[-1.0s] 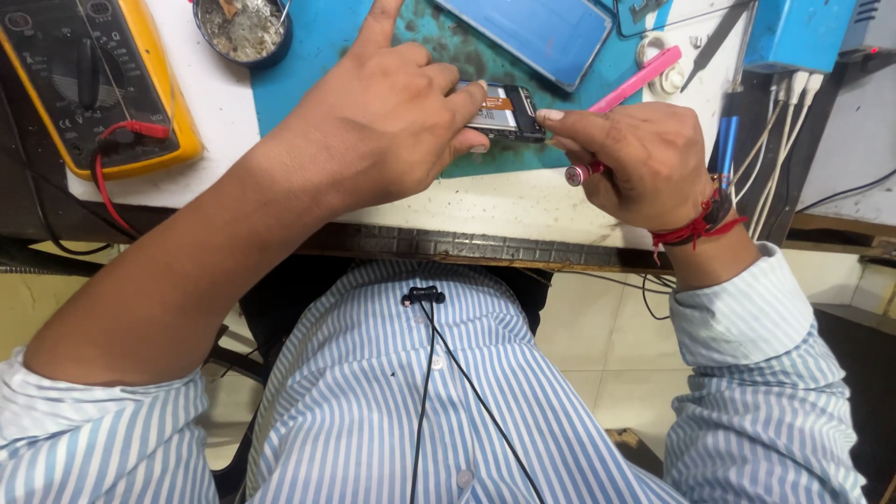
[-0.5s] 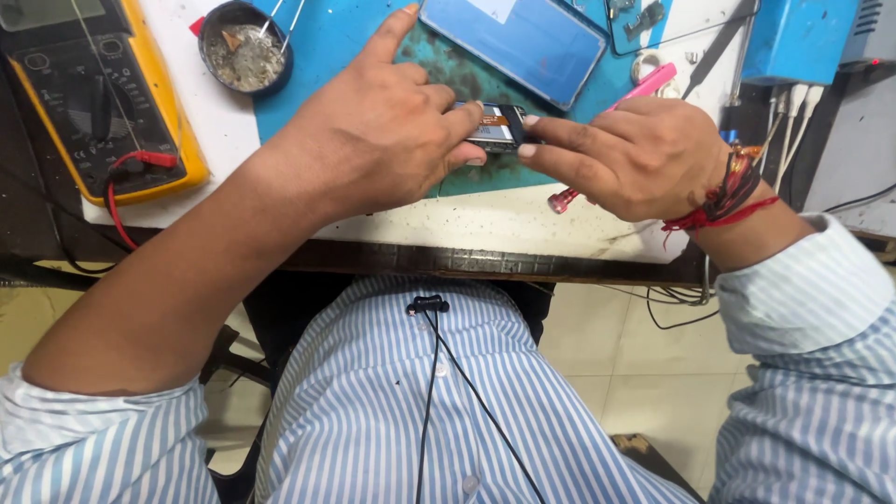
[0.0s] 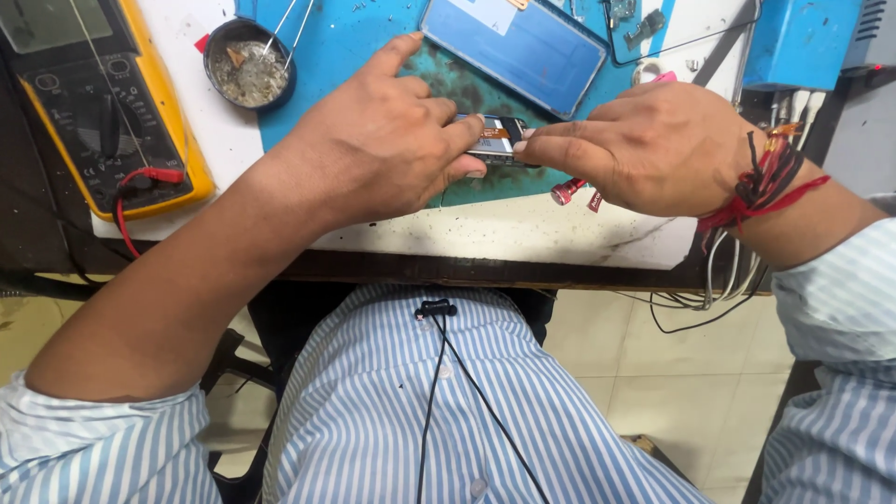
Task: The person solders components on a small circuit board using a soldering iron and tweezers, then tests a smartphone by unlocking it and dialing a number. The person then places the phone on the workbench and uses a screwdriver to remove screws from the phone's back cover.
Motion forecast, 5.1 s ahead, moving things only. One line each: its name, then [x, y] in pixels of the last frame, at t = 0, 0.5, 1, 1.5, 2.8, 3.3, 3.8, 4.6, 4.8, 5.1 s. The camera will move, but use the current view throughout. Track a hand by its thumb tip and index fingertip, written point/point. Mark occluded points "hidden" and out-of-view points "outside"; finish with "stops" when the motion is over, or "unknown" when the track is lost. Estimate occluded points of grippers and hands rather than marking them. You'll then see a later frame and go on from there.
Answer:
opened smartphone body with battery: [448, 137] [442, 132] [439, 133] [445, 147] [425, 163] [425, 163] [424, 163] [427, 162] [422, 163] [433, 157]
red precision screwdriver: [573, 188] [571, 196] [567, 204] [636, 43] [579, 158] [573, 155] [569, 154] [601, 143] [632, 115] [560, 164]
left hand: [480, 176]/[473, 115] [479, 173]/[470, 116] [473, 172]/[467, 119] [472, 193]/[467, 127] [492, 206]/[498, 156] [492, 206]/[497, 157] [491, 207]/[498, 155] [511, 189]/[508, 141] [511, 207]/[508, 117] [489, 209]/[471, 109]
right hand: [584, 169]/[527, 141] [583, 167]/[524, 146] [577, 168]/[514, 148] [600, 50]/[586, 42] [587, 166]/[636, 139] [568, 158]/[620, 135] [568, 159]/[614, 130] [620, 151]/[683, 119] [611, 139]/[645, 105] [520, 164]/[539, 136]

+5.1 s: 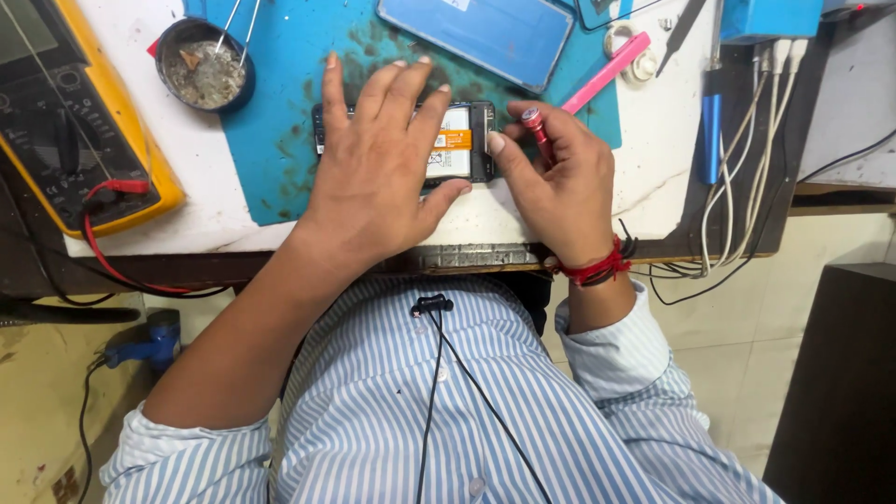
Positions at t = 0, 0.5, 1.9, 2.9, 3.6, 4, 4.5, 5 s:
opened smartphone body with battery: [406, 141] [404, 118] [392, 113] [393, 138] [390, 144] [404, 140] [387, 122] [339, 68]
red precision screwdriver: [539, 136] [549, 126] [601, 75] [486, 87] [484, 161] [567, 173] [546, 151] [541, 135]
phone display panel with orange flex cable: hidden hidden hidden hidden hidden hidden [461, 161] [409, 140]
left hand: [469, 190]/[439, 87] [468, 147]/[452, 92] [454, 168]/[439, 58] [451, 188]/[416, 62] [439, 190]/[412, 97] [442, 188]/[407, 106] [423, 178]/[358, 95] [366, 129]/[282, 27]
right hand: [498, 140]/[515, 108] [488, 125]/[524, 99] [565, 58]/[577, 52] [464, 115]/[481, 94] [486, 150]/[462, 122] [530, 148]/[535, 127] [513, 148]/[517, 122] [466, 140]/[482, 96]

